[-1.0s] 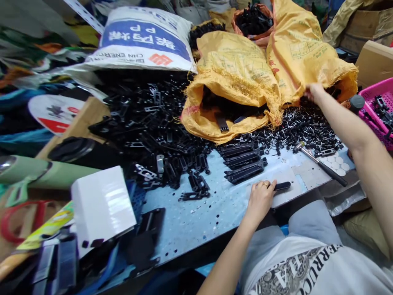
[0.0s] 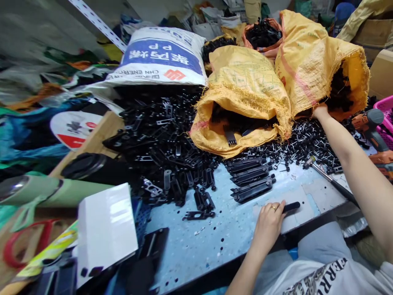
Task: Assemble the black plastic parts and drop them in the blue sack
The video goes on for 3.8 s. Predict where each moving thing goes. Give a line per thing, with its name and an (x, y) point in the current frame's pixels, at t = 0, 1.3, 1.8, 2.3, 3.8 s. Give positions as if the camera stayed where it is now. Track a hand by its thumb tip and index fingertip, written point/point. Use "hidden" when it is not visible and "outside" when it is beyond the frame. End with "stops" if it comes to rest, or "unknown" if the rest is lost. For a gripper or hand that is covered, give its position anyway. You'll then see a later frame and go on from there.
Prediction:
black plastic handle piece: (287, 208) (282, 208) (281, 213) (288, 204) (289, 209)
flat black plastic strip: hidden (314, 217) (308, 223) (314, 218) (314, 218)
left hand: (282, 215)/(286, 203) (306, 218)/(296, 199) (302, 220)/(292, 207) (294, 168)/(297, 168) (271, 225)/(276, 219)

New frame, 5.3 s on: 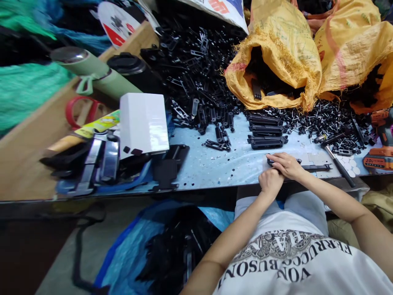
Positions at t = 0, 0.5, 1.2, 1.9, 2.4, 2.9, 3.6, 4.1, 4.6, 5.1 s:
black plastic handle piece: (284, 161) (289, 162) (291, 219) (276, 162) (299, 238) (266, 152) stops
flat black plastic strip: (316, 168) (306, 169) (315, 220) (293, 163) (318, 232) hidden hidden hidden hidden hidden
black plastic handle piece: hidden hidden hidden hidden hidden (273, 111) (273, 120) (281, 154) (292, 154) (291, 154)
right hand: (274, 165)/(266, 157) (297, 174)/(301, 159) (313, 206)/(316, 205) (294, 158)/(304, 161) (321, 221)/(302, 217) (270, 110)/(270, 109) (279, 132)/(279, 121) (283, 156)/(277, 150) (290, 161)/(284, 146) (288, 161)/(288, 144)

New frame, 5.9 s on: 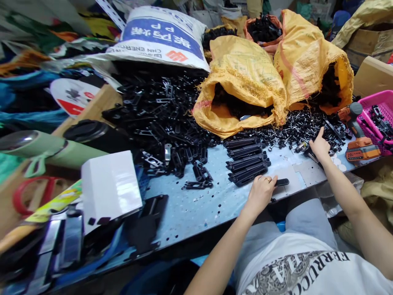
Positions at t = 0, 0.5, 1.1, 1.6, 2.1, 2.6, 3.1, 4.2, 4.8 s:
black plastic handle piece: (278, 183) (268, 188) (265, 188) (263, 191) (264, 191) (272, 186) (272, 186) (274, 183) (293, 243)
flat black plastic strip: (318, 134) (293, 185) (297, 189) (286, 189) (285, 187) (297, 179) (297, 179) (294, 179) (309, 245)
left hand: (274, 186)/(278, 179) (278, 187)/(280, 179) (279, 186)/(282, 179) (285, 196)/(276, 179) (287, 195)/(279, 183) (273, 150)/(276, 151) (252, 190)/(255, 191) (282, 190)/(276, 182) (274, 258)/(294, 223)
right hand: (312, 140)/(325, 128) (296, 186)/(300, 180) (294, 195)/(298, 189) (290, 191)/(293, 186) (290, 189)/(294, 183) (290, 148)/(290, 148) (287, 175)/(287, 175) (296, 186)/(302, 174) (291, 218)/(274, 205)

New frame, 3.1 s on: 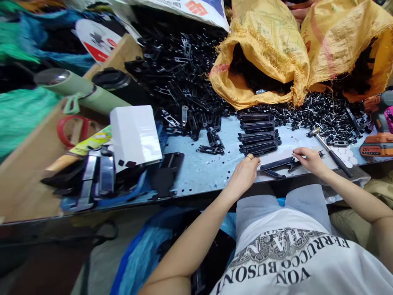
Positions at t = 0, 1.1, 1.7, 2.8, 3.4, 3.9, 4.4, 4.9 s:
orange cordless drill: (380, 124) (380, 124) (380, 124) (377, 125) (308, 109) (230, 90) (235, 110) (233, 131)
black plastic handle piece: (276, 165) (280, 161) (294, 216) hidden hidden hidden hidden hidden
flat black plastic strip: (303, 161) (300, 162) (311, 221) hidden hidden hidden hidden hidden
left hand: (258, 163)/(260, 165) (286, 169)/(281, 161) (276, 225)/(298, 199) (269, 127)/(261, 117) (278, 133)/(268, 121) (280, 134)/(268, 121) (279, 151)/(264, 136) (280, 154)/(268, 139)
right hand: (294, 155)/(294, 156) (300, 168)/(308, 158) (293, 194)/(278, 180) (359, 115)/(368, 119) unknown

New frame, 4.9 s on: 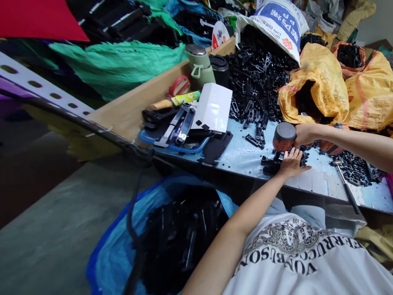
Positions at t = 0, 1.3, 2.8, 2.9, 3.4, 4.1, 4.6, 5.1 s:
orange cordless drill: (303, 136) (340, 125) (334, 148) (333, 149) (334, 160) outside (372, 196) (372, 196)
bunch of assembled black plastic handles: (282, 161) (282, 161) (282, 161) (282, 161) (282, 161) (282, 161) (282, 161) (292, 155)
left hand: (311, 167)/(302, 152) (293, 175)/(293, 157) (295, 174)/(294, 156) (295, 174)/(294, 156) (292, 173)/(292, 157) (293, 167)/(291, 164) (288, 169)/(288, 166) (275, 192)/(274, 194)
right hand: (298, 148)/(299, 147) (327, 131)/(330, 132) (325, 159)/(325, 157) (325, 160)/(325, 157) (323, 172)/(321, 168) (377, 163)/(379, 168) (362, 149)/(363, 145) (300, 140)/(295, 134)

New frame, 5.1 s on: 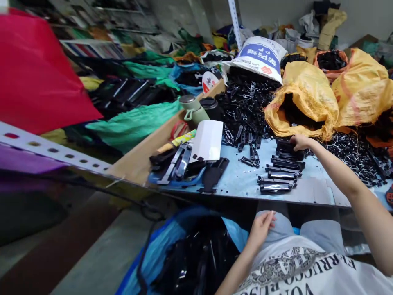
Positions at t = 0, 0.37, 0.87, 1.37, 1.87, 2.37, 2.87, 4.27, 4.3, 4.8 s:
bunch of assembled black plastic handles: (282, 167) (277, 185) (244, 220) (210, 259) (209, 269) (207, 267) stops
left hand: (275, 209)/(276, 211) (264, 203)/(268, 202) (222, 232)/(238, 227) unknown
right hand: (295, 149)/(290, 144) (279, 170)/(278, 164) (256, 212)/(252, 189) (226, 265)/(227, 250) (233, 262)/(230, 250) (249, 245)/(247, 238) (284, 222)/(281, 221) (318, 186)/(319, 181) (318, 186)/(319, 181) (321, 183)/(322, 182)

